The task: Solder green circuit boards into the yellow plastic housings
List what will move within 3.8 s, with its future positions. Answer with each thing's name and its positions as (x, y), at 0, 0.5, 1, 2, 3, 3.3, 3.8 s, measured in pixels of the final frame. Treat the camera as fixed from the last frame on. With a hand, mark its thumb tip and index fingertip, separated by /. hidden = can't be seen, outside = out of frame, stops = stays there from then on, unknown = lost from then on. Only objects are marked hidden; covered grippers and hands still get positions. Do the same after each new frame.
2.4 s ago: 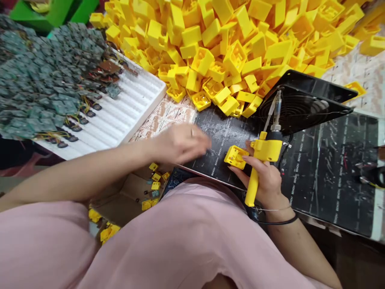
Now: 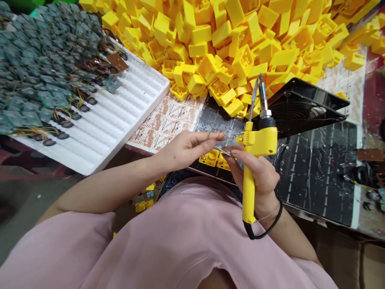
yellow soldering gun: (254, 154) (295, 177) (262, 193) (258, 192) (253, 195) (245, 192) (262, 191)
small wired circuit board: (220, 148) (197, 155) hidden hidden hidden hidden hidden
left hand: (224, 144)/(226, 142) (200, 149)/(200, 152) (197, 155)/(197, 158) (198, 154)/(196, 157) (194, 153)/(192, 157) stops
right hand: (228, 156)/(226, 151) (283, 196)/(309, 151) (250, 193)/(258, 181) (244, 191)/(251, 184) (245, 192)/(252, 202) (233, 196)/(243, 199) (249, 190)/(256, 193)

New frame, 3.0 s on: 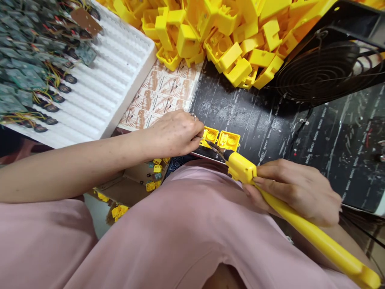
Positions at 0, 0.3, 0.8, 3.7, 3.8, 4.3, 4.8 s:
yellow soldering gun: (256, 181) (247, 178) (267, 177) (289, 145) (282, 147) (289, 135) (312, 146)
small wired circuit board: hidden hidden hidden (205, 121) (224, 136) (241, 134) (255, 130)
left hand: (192, 134)/(191, 139) (192, 134)/(190, 138) (193, 135)/(190, 138) (213, 113)/(211, 105) (233, 124)/(230, 123) (235, 149)/(237, 133) (248, 126)/(251, 118)
right hand: (246, 177)/(255, 189) (232, 181)/(244, 185) (252, 175)/(260, 179) (240, 160)/(243, 150) (231, 159)/(238, 153) (243, 143)/(258, 140) (256, 142)/(285, 142)

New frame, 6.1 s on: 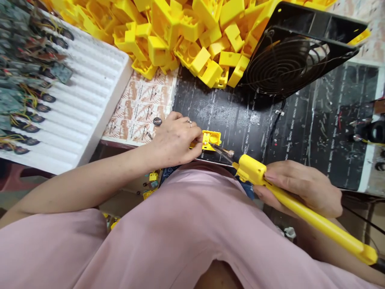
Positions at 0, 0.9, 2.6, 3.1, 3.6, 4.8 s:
yellow soldering gun: hidden (253, 179) (266, 172) (285, 166) (307, 159) (272, 135)
yellow plastic housing: (211, 140) (211, 140) (211, 140) (210, 141) (164, 163) hidden
yellow plastic housing: (195, 142) (195, 142) hidden (195, 136) (145, 164) hidden
left hand: (199, 139)/(195, 143) (199, 139)/(196, 141) (201, 132)/(198, 136) (200, 131)/(201, 121) (171, 154)/(181, 133) (178, 135)/(189, 124)

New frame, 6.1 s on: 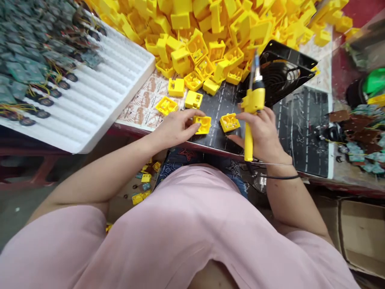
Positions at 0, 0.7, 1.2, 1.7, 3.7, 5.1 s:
yellow soldering gun: (251, 112) (229, 121) (234, 121) (234, 119) (245, 112) (252, 116)
yellow plastic housing: (230, 123) (223, 131) hidden hidden (229, 125) (230, 114)
yellow plastic housing: (202, 125) (210, 128) (219, 127) (220, 124) stops
yellow plastic housing: (193, 100) (195, 102) (205, 119) (196, 108) (201, 118) (201, 118)
yellow plastic housing: (167, 106) (167, 106) (167, 106) (159, 105) (186, 116) (186, 116)
small wired circuit board: hidden hidden hidden hidden (91, 16) (162, 113)
left hand: (197, 127)/(202, 119) (191, 109)/(200, 94) (206, 128)/(212, 117) (190, 118)/(194, 100) (97, 23)/(101, 19) (176, 114)/(179, 118)
right hand: (227, 132)/(232, 117) (211, 140)/(213, 124) (218, 135)/(217, 124) (218, 133)/(219, 123) (232, 121)/(228, 99) (259, 126)/(279, 79)

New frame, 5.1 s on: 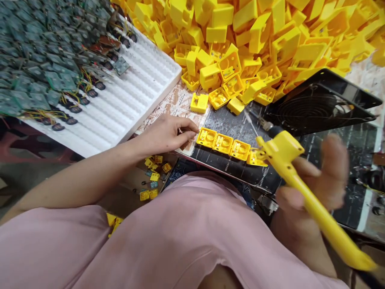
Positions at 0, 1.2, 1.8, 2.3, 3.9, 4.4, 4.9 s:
yellow soldering gun: (288, 167) (246, 164) (253, 162) (257, 164) (261, 166) (262, 162) (258, 157)
left hand: (196, 135)/(198, 137) (197, 130)/(195, 132) (196, 130)/(195, 132) (196, 128)/(196, 132) (198, 137)/(193, 142) (128, 3)/outside (144, 30)/(130, 11)
right hand: (295, 185)/(334, 135) (234, 165)/(244, 169) (242, 163)/(249, 168) (246, 164)/(256, 158) (248, 169)/(258, 163) (263, 161)/(264, 158) (247, 159)/(262, 149)

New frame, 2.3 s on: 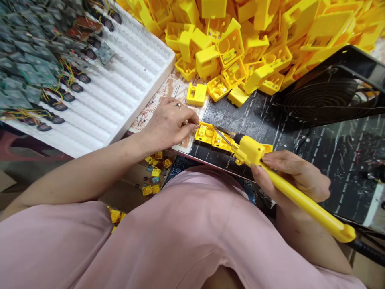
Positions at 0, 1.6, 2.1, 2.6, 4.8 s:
yellow soldering gun: (262, 164) (266, 165) (267, 159) (263, 154) hidden
left hand: (194, 123)/(195, 127) (197, 133)/(192, 138) outside (129, 8)/outside unknown
right hand: (249, 163)/(261, 158) (251, 167)/(263, 163) (268, 158)/(269, 154) (250, 156)/(267, 144) unknown

